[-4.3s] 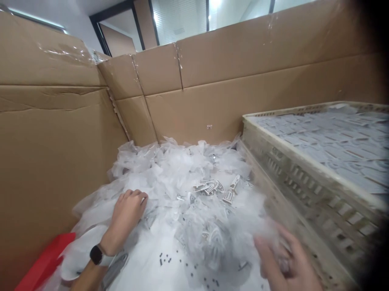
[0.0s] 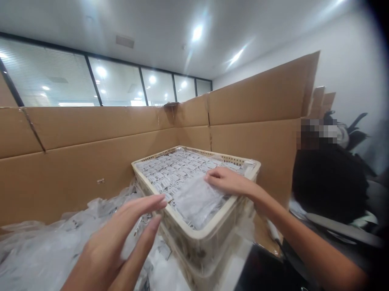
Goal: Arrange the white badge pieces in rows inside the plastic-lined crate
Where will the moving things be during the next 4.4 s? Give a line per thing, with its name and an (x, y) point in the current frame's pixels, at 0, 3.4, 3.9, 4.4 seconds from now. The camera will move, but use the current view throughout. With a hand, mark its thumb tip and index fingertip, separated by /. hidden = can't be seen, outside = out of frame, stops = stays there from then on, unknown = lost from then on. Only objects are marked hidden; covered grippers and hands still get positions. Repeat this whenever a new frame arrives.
translucent plastic bag: (196, 198) (192, 207) stops
translucent plastic bag: hidden hidden (19, 242) (128, 203)
left hand: (164, 224)/(171, 201) (100, 227)/(99, 222) (50, 240)/(45, 241) (118, 201)/(117, 205)

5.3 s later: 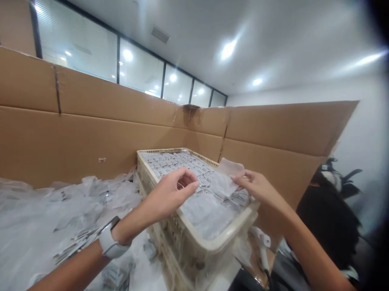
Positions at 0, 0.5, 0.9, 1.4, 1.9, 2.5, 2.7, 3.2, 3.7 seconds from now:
translucent plastic bag: (226, 178) (229, 203) (222, 205) (223, 208) (224, 209) (216, 210) (215, 207) (222, 199) (221, 201)
left hand: (198, 184)/(197, 186) (218, 218)/(219, 199) (218, 219)/(217, 197) (219, 220)/(220, 200) (219, 219)/(218, 201) (200, 195)/(210, 194) (201, 193)/(209, 190) (200, 195)/(208, 187) (205, 190)/(208, 184)
right hand: (230, 177)/(235, 183) (238, 188)/(242, 181) (225, 198)/(218, 190) (226, 213)/(218, 193) (223, 196)/(223, 194) (219, 202)/(225, 206) (222, 201)/(232, 212) (236, 190)/(237, 193) (233, 196)/(237, 197)

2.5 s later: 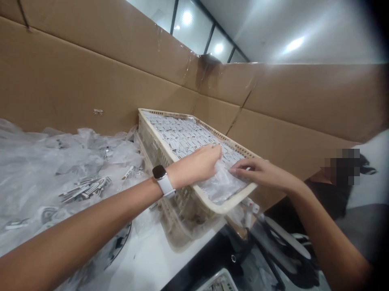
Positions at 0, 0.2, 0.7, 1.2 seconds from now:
translucent plastic bag: (222, 178) (223, 175) (228, 169) (228, 170)
left hand: (209, 161)/(220, 162) (209, 160)/(219, 158) (208, 162)/(217, 155) (215, 157)/(218, 152)
right hand: (229, 171)/(231, 176) (234, 170)/(237, 182) (244, 162)/(242, 165) (241, 167)/(242, 169)

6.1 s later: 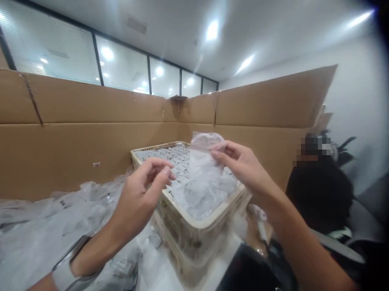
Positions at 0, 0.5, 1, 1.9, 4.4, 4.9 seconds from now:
translucent plastic bag: (205, 160) (229, 174) (228, 177) (224, 181) (223, 175) hidden
bunch of white badge pieces: hidden hidden hidden hidden (75, 237) (116, 219)
left hand: (170, 171)/(173, 170) (187, 183)/(188, 180) (186, 184)/(189, 183) (184, 185)/(185, 176) (75, 222)/(81, 213) (120, 200)/(120, 191)
right hand: (211, 154)/(209, 154) (230, 164)/(227, 165) (236, 169)/(232, 168) (238, 178)/(225, 172) unknown

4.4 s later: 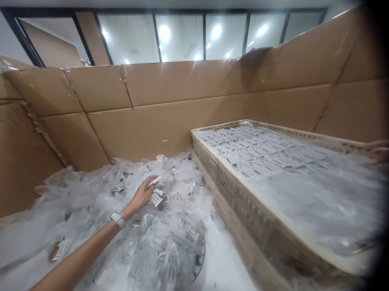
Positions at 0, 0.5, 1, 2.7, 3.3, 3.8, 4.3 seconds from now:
bunch of white badge pieces: (157, 194) (188, 194) hidden hidden (230, 235) (228, 239) (224, 235)
white arched badge piece: hidden hidden (263, 158) (296, 222) (296, 222) (296, 222) hidden
white arched badge piece: hidden hidden hidden (314, 185) (315, 212) (311, 212) (308, 212)
left hand: (156, 184)/(158, 178) (192, 177)/(188, 168) unknown

